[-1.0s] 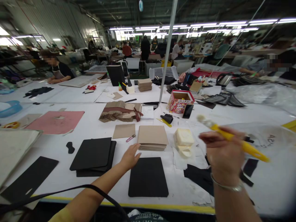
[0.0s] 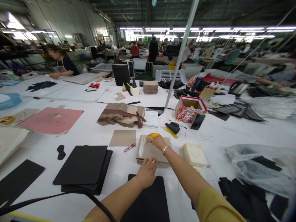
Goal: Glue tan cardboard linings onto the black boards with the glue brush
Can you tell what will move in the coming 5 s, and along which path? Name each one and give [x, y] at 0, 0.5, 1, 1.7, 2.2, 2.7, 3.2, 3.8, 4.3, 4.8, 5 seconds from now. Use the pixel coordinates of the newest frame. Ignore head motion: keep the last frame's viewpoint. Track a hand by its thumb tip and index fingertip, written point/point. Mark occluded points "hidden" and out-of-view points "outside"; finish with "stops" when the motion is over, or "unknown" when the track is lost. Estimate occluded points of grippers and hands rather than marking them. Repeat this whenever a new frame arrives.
yellow glue brush: [152, 137] [179, 138] [187, 177] [178, 173] [179, 189] [171, 208] [167, 201] [167, 199] [164, 196] [165, 196] [167, 194]
tan cardboard lining: [153, 149] [153, 149] [153, 149] [140, 140] [145, 172] [145, 202] [144, 197] stops
left hand: [157, 177]/[159, 162] [155, 176]/[159, 163] [158, 162]/[159, 157] [140, 154]/[137, 151] [119, 181]/[118, 175] [124, 205]/[124, 208] [123, 199]/[124, 203] [124, 200]/[124, 203] [123, 199]/[124, 201] [123, 201]/[129, 191] [131, 203]/[136, 194]
right hand: [149, 137]/[148, 139] [176, 137]/[174, 139] [184, 177]/[179, 171] [173, 170]/[173, 171] [169, 185]/[173, 183] [167, 206]/[167, 204] [163, 199]/[163, 198] [164, 198]/[163, 198] [163, 198]/[163, 195] [164, 199]/[163, 194] [166, 197]/[165, 192]

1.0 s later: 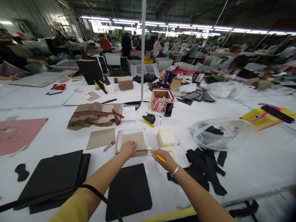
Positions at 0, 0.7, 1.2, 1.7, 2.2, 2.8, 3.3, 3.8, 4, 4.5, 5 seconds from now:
yellow glue brush: [157, 155] [148, 154] [149, 165] [149, 184] [146, 180] [146, 179] [145, 177] [145, 177] [147, 174] [136, 182] [124, 170]
tan cardboard lining: [133, 140] [114, 135] [120, 162] [128, 188] stops
left hand: [135, 151]/[135, 146] [112, 147]/[110, 144] [92, 176]/[92, 171] [107, 198]/[108, 200] [107, 193]/[108, 196] [108, 193]/[108, 197] [106, 193]/[108, 195] [107, 194]/[112, 185] [115, 194]/[120, 184] [122, 201]/[122, 184] [121, 200]/[123, 184]
right hand: [154, 155]/[151, 152] [144, 153]/[144, 153] [141, 165]/[145, 162] [145, 184]/[146, 183] [142, 180]/[143, 179] [144, 179]/[144, 179] [144, 179]/[143, 177] [145, 179]/[143, 176] [146, 177]/[145, 174] [131, 181]/[131, 175] [126, 167]/[126, 171]

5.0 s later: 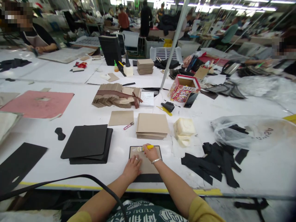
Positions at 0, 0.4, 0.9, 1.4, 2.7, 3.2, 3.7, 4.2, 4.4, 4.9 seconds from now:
yellow glue brush: [145, 148] [168, 153] [193, 172] [190, 172] [168, 156] [163, 149] [162, 148] [162, 147] [162, 147] [162, 152]
black fabric strip: hidden hidden hidden [201, 177] [148, 157] [145, 149] [145, 148] [145, 148] [145, 148] [148, 148]
left hand: [140, 171]/[141, 159] [138, 170]/[142, 160] [140, 171]/[142, 161] [141, 171]/[142, 161] [138, 155]/[135, 158] [134, 150]/[132, 155] [134, 149]/[132, 155] [134, 149]/[132, 155] [134, 149]/[132, 155] [143, 155]/[141, 148]
right hand: [148, 146]/[147, 149] [166, 153]/[163, 152] [194, 173]/[190, 168] [190, 173]/[186, 169] [162, 159]/[164, 155] [158, 148]/[161, 146] [158, 148]/[161, 146] [158, 148]/[161, 146] [158, 148]/[160, 145] [158, 151]/[159, 148]

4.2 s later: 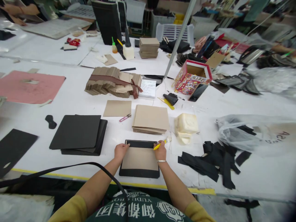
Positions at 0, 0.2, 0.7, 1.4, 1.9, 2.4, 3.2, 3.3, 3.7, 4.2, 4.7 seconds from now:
yellow glue brush: [160, 144] [160, 144] [160, 149] [159, 161] [159, 163] [152, 165] [165, 167] [164, 167] [162, 166] [187, 145] [147, 114]
black board: [76, 131] [76, 131] [76, 131] [76, 131] [79, 132] [76, 133] [139, 162] [139, 162] [139, 162] [142, 163] [142, 163]
left hand: [129, 144]/[127, 150] [129, 144]/[127, 149] [138, 151]/[137, 144] [125, 157]/[125, 147] [60, 142]/[42, 137] [60, 146]/[49, 144] [123, 169]/[122, 170] [123, 168]/[121, 170] [122, 168]/[118, 171] [138, 148]/[142, 142] [155, 141]/[158, 127]
right hand: [156, 144]/[159, 142] [155, 144]/[158, 142] [155, 148]/[157, 145] [154, 161]/[156, 155] [154, 164]/[156, 156] [148, 165]/[149, 157] [160, 166]/[162, 163] [159, 166]/[161, 163] [159, 166]/[158, 162] [185, 143]/[181, 135] [144, 114]/[144, 115]

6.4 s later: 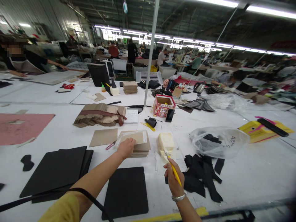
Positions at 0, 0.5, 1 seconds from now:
yellow glue brush: [173, 167] [145, 167] [148, 189]
tan cardboard lining: [132, 138] [121, 155] [126, 191]
left hand: [131, 146]/[133, 145] [113, 168]/[111, 161] [106, 198]/[105, 205]
right hand: [169, 165]/[168, 159] [139, 164]/[142, 164] [145, 188]/[146, 186]

